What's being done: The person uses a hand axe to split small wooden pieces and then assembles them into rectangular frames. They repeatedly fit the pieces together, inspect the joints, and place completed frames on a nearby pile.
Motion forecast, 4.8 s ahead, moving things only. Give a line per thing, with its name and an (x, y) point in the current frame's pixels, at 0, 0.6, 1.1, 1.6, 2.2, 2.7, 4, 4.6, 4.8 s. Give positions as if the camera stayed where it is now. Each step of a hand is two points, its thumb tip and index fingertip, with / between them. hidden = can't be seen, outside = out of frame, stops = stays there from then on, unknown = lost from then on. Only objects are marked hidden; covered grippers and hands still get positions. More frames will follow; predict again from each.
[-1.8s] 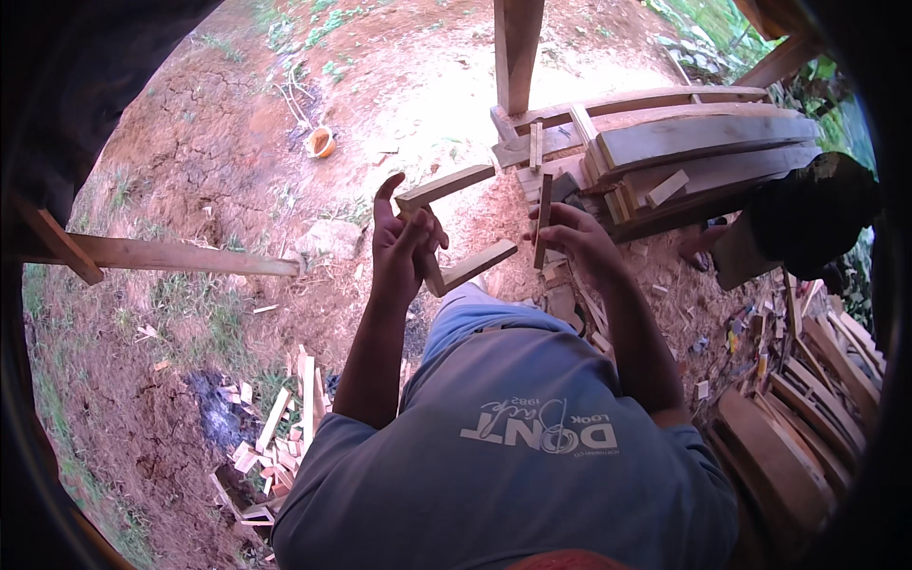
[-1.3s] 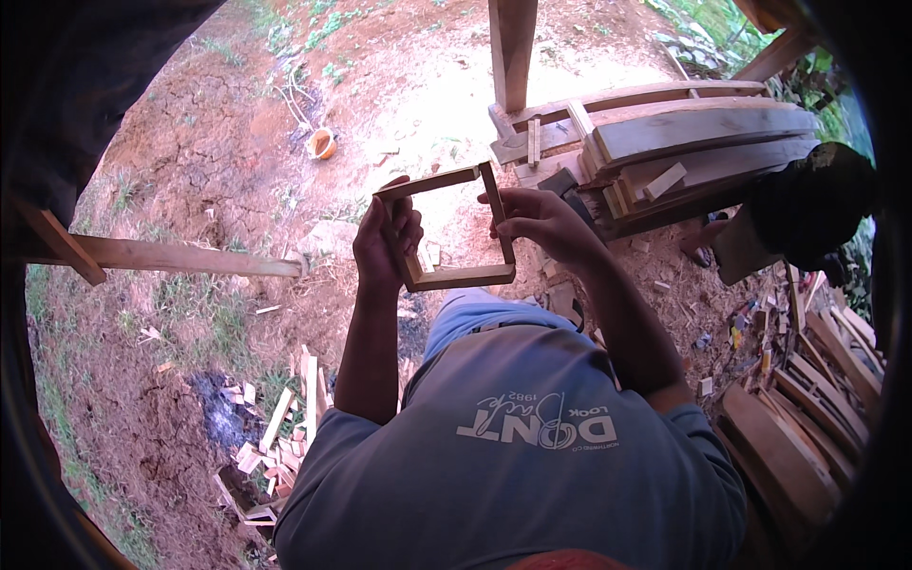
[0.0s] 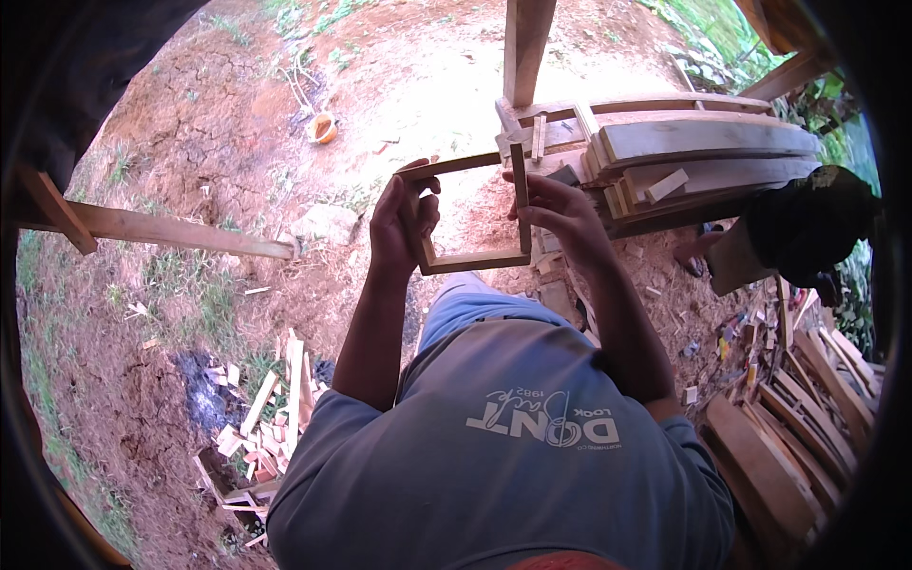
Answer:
three-sided wooden frame: (416, 228) (421, 226) (432, 223) (437, 260) (443, 296) (444, 296) (509, 245) stops
short wooden slat: (522, 199) (521, 202) (527, 187) (516, 206) (501, 225) (498, 228) (543, 243) (547, 241) (550, 238)
left hand: (391, 175)/(425, 162) (398, 174)/(430, 163) (407, 176)/(434, 162) (418, 180)/(441, 196) (472, 218)/(483, 185) (468, 220)/(478, 191) (510, 262)/(515, 230) (515, 260)/(521, 230) (519, 259)/(523, 228)
right hand: (523, 214)/(508, 177) (524, 215)/(508, 179) (518, 209)/(517, 170) (510, 234)/(510, 189) (509, 256)/(501, 213) (506, 259)/(500, 216) (531, 265)/(534, 227) stops

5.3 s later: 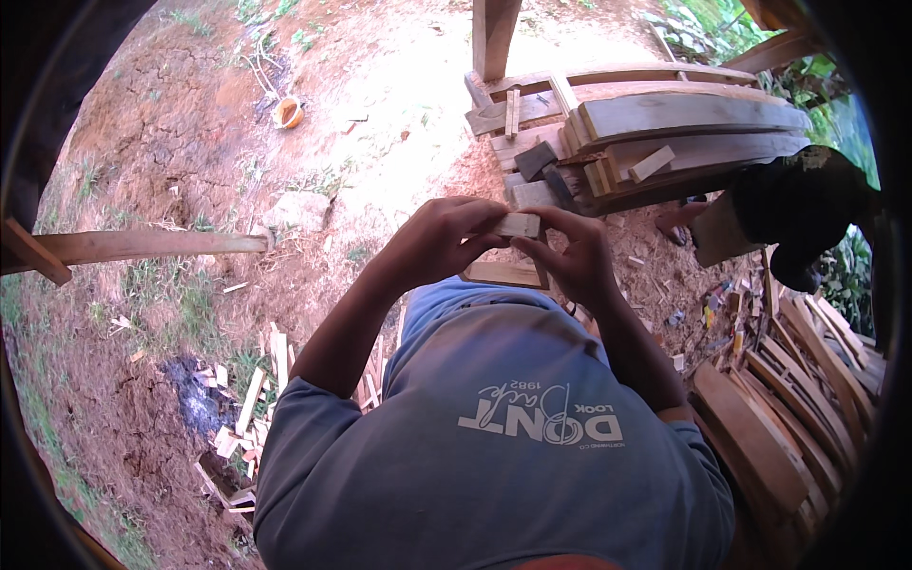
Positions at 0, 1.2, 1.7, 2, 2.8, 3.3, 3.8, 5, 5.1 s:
three-sided wooden frame: (496, 249) (488, 237) (437, 215) (406, 207) (409, 227) (467, 225) (518, 228) (523, 220) (522, 221)
short wooden slat: (534, 231) (502, 201) (487, 125) (486, 109) (490, 116) stops
left hand: (503, 243)/(506, 214) (495, 242)/(491, 192) (441, 212)/(438, 197) (409, 218)/(404, 202) (410, 238)/(409, 220) (465, 224)/(467, 232) (516, 228)/(509, 235) (522, 220)/(513, 229) (522, 220)/(513, 229)
right hand: (519, 242)/(523, 213) (504, 191)/(502, 203) (497, 147)/(502, 142) (496, 137)/(500, 136) (557, 114)/(556, 114) (528, 147)/(532, 146) (543, 224)/(547, 223) (540, 217)/(542, 214) (541, 216)/(542, 214)

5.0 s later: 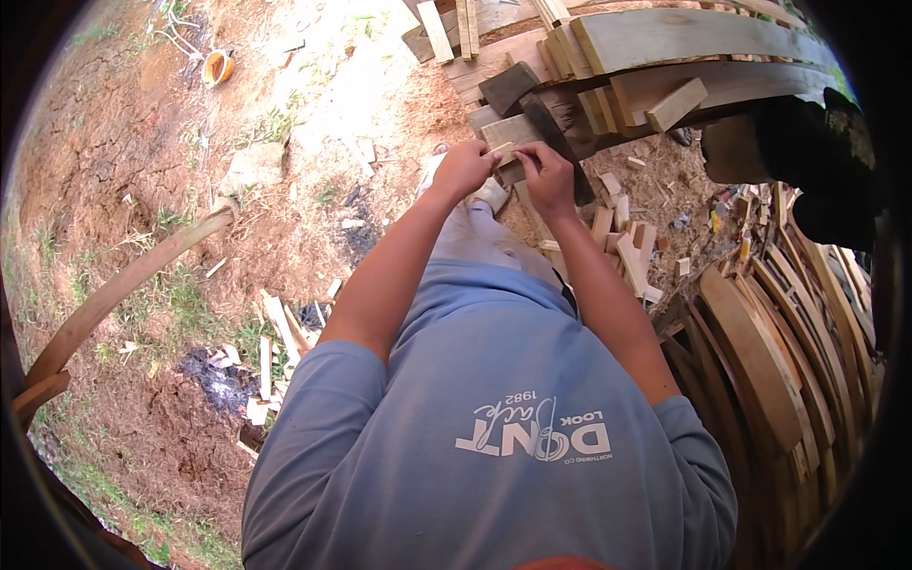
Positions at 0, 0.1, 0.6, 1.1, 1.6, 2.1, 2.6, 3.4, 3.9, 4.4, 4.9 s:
three-sided wooden frame: (500, 154) (499, 155) (501, 155) (497, 155) (457, 168) stops
hand axe with dark handle: (533, 110) (533, 110) (533, 110) (533, 110) (533, 110) (533, 110) (533, 103) (548, 150) (547, 186) (542, 185) (554, 188)
left hand: (499, 156)/(489, 165) (499, 156)/(489, 165) (500, 156)/(489, 166) (495, 157)/(482, 137) (511, 164)/(507, 139) (513, 161)/(513, 152) stops
right hand: (522, 155)/(523, 150) (522, 154)/(524, 150) (523, 154)/(524, 150) (519, 153)/(522, 149) (522, 155)/(523, 151) (521, 154)/(523, 151) (539, 144)/(543, 122) (549, 174)/(548, 170) (548, 207)/(542, 206) (545, 208)/(543, 204) (554, 208)/(548, 208)

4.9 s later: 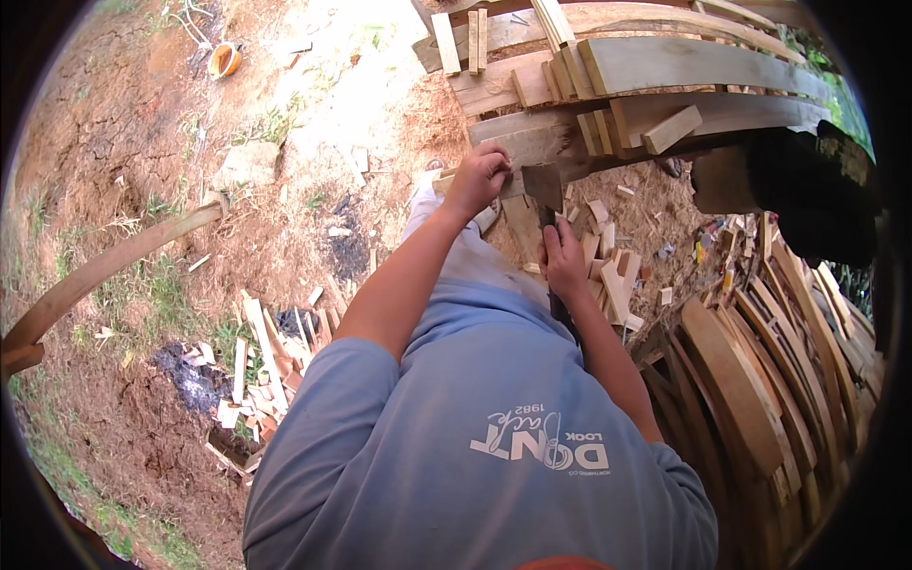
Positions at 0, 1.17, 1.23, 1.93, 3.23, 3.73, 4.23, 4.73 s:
three-sided wooden frame: (449, 184) (495, 176) (495, 172) (499, 166) (487, 170) (498, 168) stops
left hand: (508, 173)/(508, 168) (494, 177)/(477, 186) (496, 175)/(478, 184) stops
right hand: (545, 226)/(539, 226) (535, 225)/(532, 223) (539, 228)/(534, 227) (555, 217)/(541, 213) (531, 226)/(529, 215) (544, 229)/(541, 222) (529, 240)/(535, 224) (533, 239)/(536, 228)

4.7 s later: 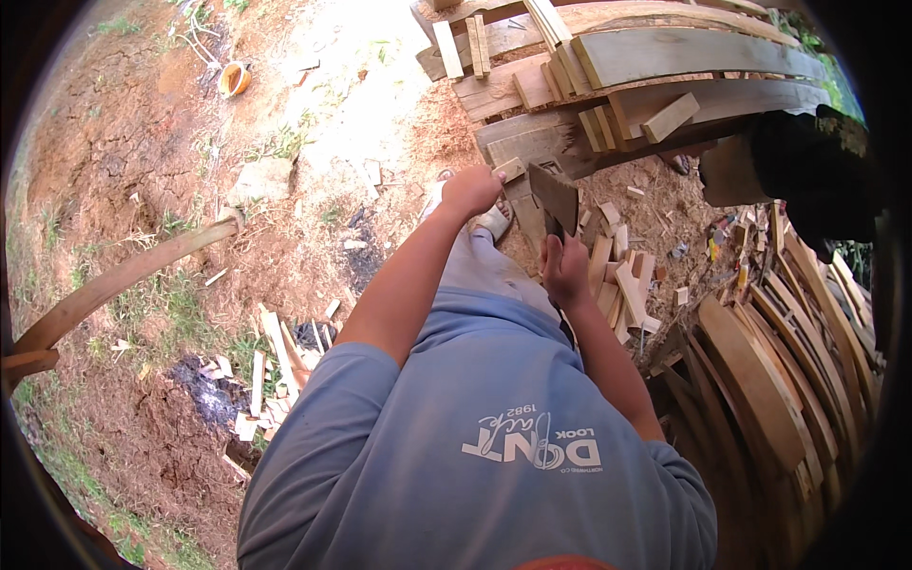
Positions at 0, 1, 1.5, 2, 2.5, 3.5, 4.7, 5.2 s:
three-sided wooden frame: (506, 171) (417, 226) (362, 210) (322, 254) (340, 229) (454, 264) (451, 271) (466, 262)
short wooden slat: (482, 44) (482, 44) (482, 44) (490, 43) (531, 115) (583, 212) (543, 213) (551, 256)
hand axe with dark handle: (554, 217) (541, 142) stops
left hand: (502, 174)/(487, 185) (401, 178)/(399, 206) (342, 209)/(354, 230) (292, 234)/(308, 240) (339, 218)/(332, 202) (482, 185)/(495, 162) (471, 189)/(491, 168) (469, 236)/(476, 166)
right hand: (544, 239)/(547, 229) (537, 166)/(559, 157) (493, 107)/(513, 91) (485, 63)/(500, 69) (535, 143)/(535, 142) (573, 226)/(583, 188) (542, 225)/(542, 194) (549, 261)/(564, 218)

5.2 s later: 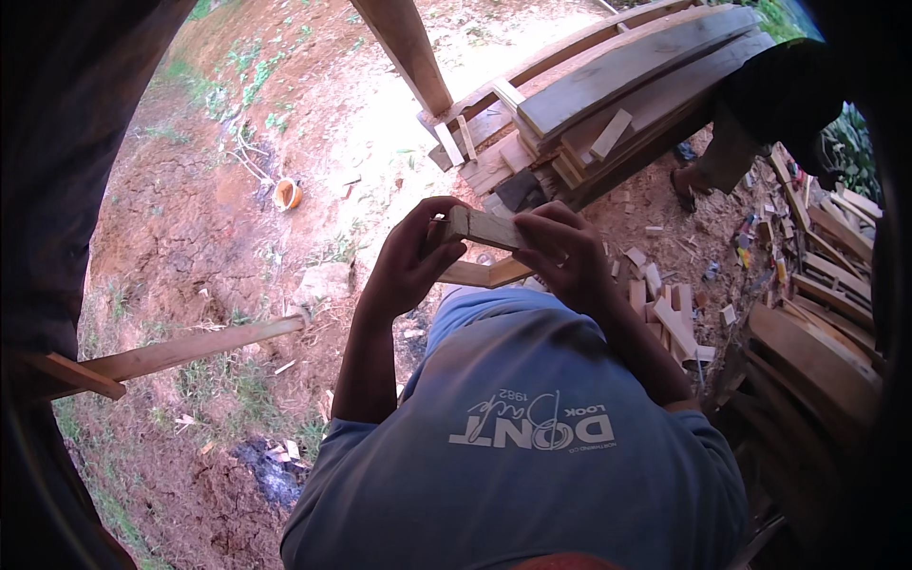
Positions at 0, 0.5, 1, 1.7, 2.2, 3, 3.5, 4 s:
three-sided wooden frame: (463, 266) (446, 256) (445, 251) (443, 248) (427, 254) (425, 257) (434, 244) (451, 223)
short wooden slat: (494, 231) (488, 258) (510, 255) (499, 242) (482, 249) (479, 248) (482, 233) (471, 209)
small metal nail: hidden (422, 253) (412, 244) (423, 248) (403, 257) (401, 261) (416, 246) hidden
left hand: (459, 246)/(456, 205) (458, 277)/(449, 234) (448, 263)/(441, 225) (463, 265)/(449, 223) (455, 276)/(435, 224) (457, 281)/(437, 230) (455, 257)/(443, 219) (454, 222)/(445, 203)
right hand: (519, 254)/(518, 221) (516, 276)/(514, 246) (543, 238)/(551, 234) (506, 261)/(525, 216) (495, 265)/(513, 229) (492, 269)/(511, 226) (491, 250)/(501, 218) (526, 228)/(533, 198)

